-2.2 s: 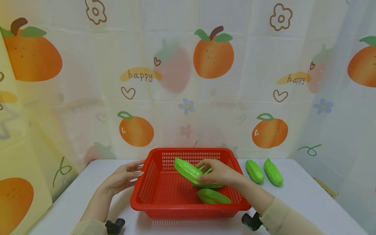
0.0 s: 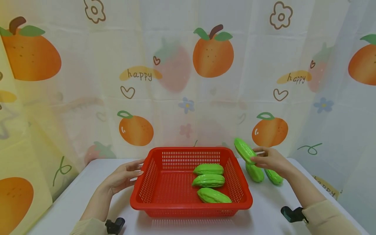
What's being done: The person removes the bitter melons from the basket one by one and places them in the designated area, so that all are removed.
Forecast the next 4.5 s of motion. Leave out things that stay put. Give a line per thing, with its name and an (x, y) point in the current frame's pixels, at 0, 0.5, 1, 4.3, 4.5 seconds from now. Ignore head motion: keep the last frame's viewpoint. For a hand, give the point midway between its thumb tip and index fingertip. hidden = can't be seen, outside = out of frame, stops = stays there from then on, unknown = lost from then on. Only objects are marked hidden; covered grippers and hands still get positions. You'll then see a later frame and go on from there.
green bitter melon: (245, 151) (264, 152) (278, 156) (291, 172) (291, 172)
right hand: (247, 155) (266, 156) (280, 160) unknown

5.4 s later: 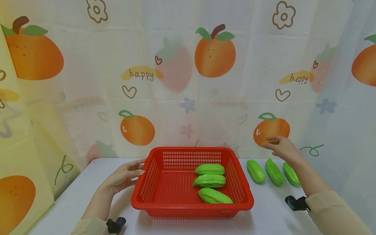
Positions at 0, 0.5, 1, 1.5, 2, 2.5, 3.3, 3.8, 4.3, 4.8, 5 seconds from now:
right hand: (259, 141) (238, 134) (223, 135) (213, 138) (208, 148) (206, 155) (205, 163) (206, 166) stops

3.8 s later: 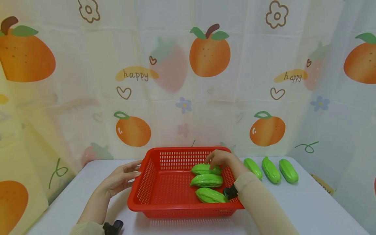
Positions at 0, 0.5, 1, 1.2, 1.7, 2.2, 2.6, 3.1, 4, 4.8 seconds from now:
green bitter melon: (206, 170) (205, 170) (206, 170) (206, 170) (204, 169) (204, 165) (202, 162) (205, 156) (214, 147) (226, 141)
right hand: (203, 166) (204, 167) (204, 168) (204, 168) (203, 167) (203, 163) (202, 160) (205, 154) (215, 145) (227, 139)

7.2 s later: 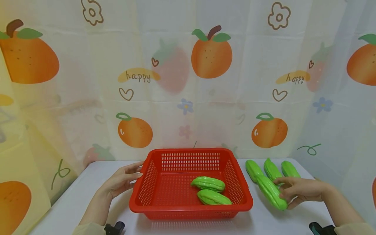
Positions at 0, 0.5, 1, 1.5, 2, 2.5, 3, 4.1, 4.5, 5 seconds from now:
green bitter melon: (271, 193) (274, 198) stops
right hand: (273, 189) (273, 194) (272, 196) (273, 197) (273, 197) (277, 196) (277, 191) (248, 159) (237, 159) (227, 147)

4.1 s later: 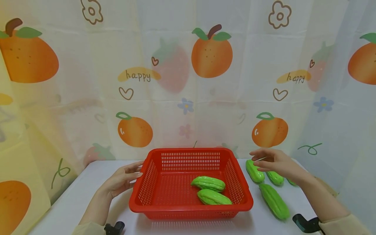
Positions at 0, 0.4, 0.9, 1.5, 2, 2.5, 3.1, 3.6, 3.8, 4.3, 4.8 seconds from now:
right hand: (248, 158) (238, 158) (227, 147) (208, 143) (200, 152) (198, 160) (201, 171) (204, 179) (205, 180) (206, 181) (204, 178)

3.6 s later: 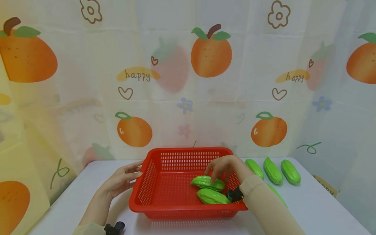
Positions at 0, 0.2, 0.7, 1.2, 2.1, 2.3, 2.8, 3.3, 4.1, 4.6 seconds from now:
green bitter melon: (208, 183) (208, 183) (208, 183) (208, 181) (209, 167) (210, 165) (215, 160) (222, 154) (239, 156) (255, 162)
right hand: (204, 179) (205, 180) (206, 181) (204, 177) (206, 165) (207, 162) (209, 155) (216, 148) (235, 149) (251, 154)

